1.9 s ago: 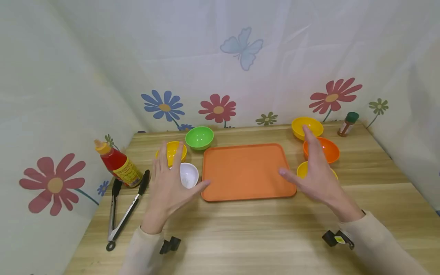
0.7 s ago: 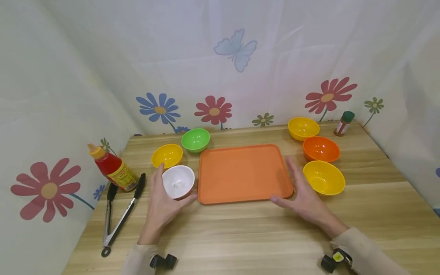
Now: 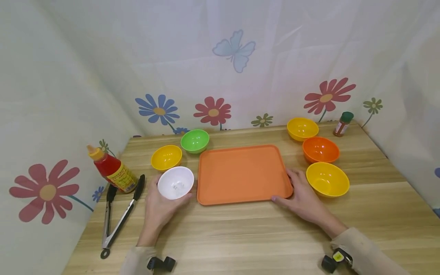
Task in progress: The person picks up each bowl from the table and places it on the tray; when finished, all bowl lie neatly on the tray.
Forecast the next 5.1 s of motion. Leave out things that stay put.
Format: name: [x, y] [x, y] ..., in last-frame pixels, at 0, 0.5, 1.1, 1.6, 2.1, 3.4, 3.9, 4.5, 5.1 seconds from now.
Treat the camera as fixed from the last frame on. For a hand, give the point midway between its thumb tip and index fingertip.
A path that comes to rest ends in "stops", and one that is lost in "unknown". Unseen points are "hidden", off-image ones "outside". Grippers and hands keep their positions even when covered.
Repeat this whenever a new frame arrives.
white bowl: [175, 183] [175, 180] [178, 171] [199, 156] [223, 142] [263, 139] [269, 144] [269, 147] [269, 148]
left hand: [174, 183] [173, 181] [176, 170] [196, 155] [218, 142] [256, 138] [262, 143] [262, 147] [256, 141]

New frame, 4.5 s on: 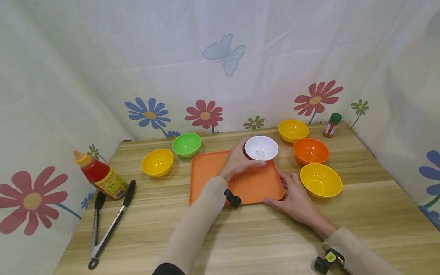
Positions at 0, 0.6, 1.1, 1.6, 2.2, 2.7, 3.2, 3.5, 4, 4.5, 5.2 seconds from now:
small yellow bowl: [157, 163] [157, 163] [157, 163] [157, 163] [157, 163] [157, 163] [157, 163] [158, 162] [157, 157] [161, 151] [176, 148]
left hand: [254, 149] [248, 143] [232, 122] [210, 116] [162, 120] [152, 145] [156, 153] [156, 159] [156, 156] [161, 149] [174, 145]

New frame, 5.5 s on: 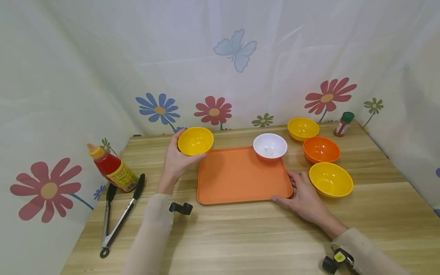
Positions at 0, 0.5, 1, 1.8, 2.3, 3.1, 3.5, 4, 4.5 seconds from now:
small yellow bowl: [195, 142] [208, 141] [220, 142] [231, 148] [233, 151] [236, 151] stops
left hand: [192, 140] [204, 139] [214, 140] [225, 147] [228, 149] [229, 150] [228, 150] [223, 141] [210, 129]

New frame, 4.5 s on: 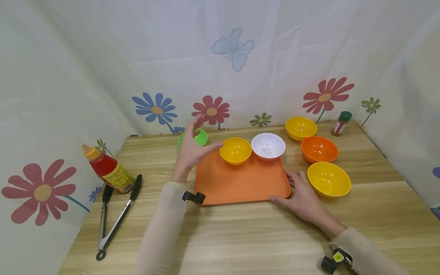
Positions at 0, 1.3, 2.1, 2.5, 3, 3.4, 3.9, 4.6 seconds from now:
green bowl: [195, 139] [195, 139] [192, 140] [191, 140] [193, 132] [193, 130] [195, 139] [200, 149]
left hand: [208, 129] [182, 138] [187, 141] [186, 140] [187, 134] [188, 132] [189, 140] [194, 150]

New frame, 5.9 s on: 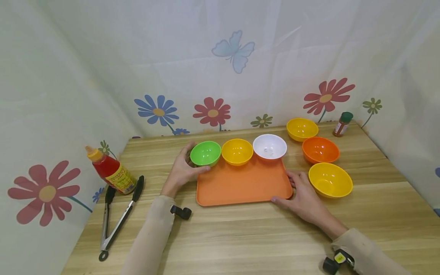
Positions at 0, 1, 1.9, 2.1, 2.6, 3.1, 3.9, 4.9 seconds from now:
large yellow bowl: [331, 180] [331, 180] [331, 180] [331, 180] [331, 180] [331, 180] [330, 181] [312, 175]
left hand: [198, 153] [189, 174] [200, 186] stops
right hand: [272, 182] [272, 183] [292, 168] [307, 162] [333, 162] [330, 170] [324, 177] [307, 171]

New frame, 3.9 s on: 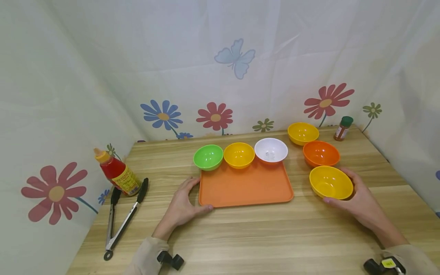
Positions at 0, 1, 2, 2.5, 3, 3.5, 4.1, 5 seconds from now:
large yellow bowl: [331, 183] [312, 177] [257, 171] [232, 175] [218, 179] [211, 187] [208, 190] [209, 190]
right hand: [325, 179] [307, 173] [253, 170] [230, 173] [216, 178] [209, 185] [206, 187] [208, 181]

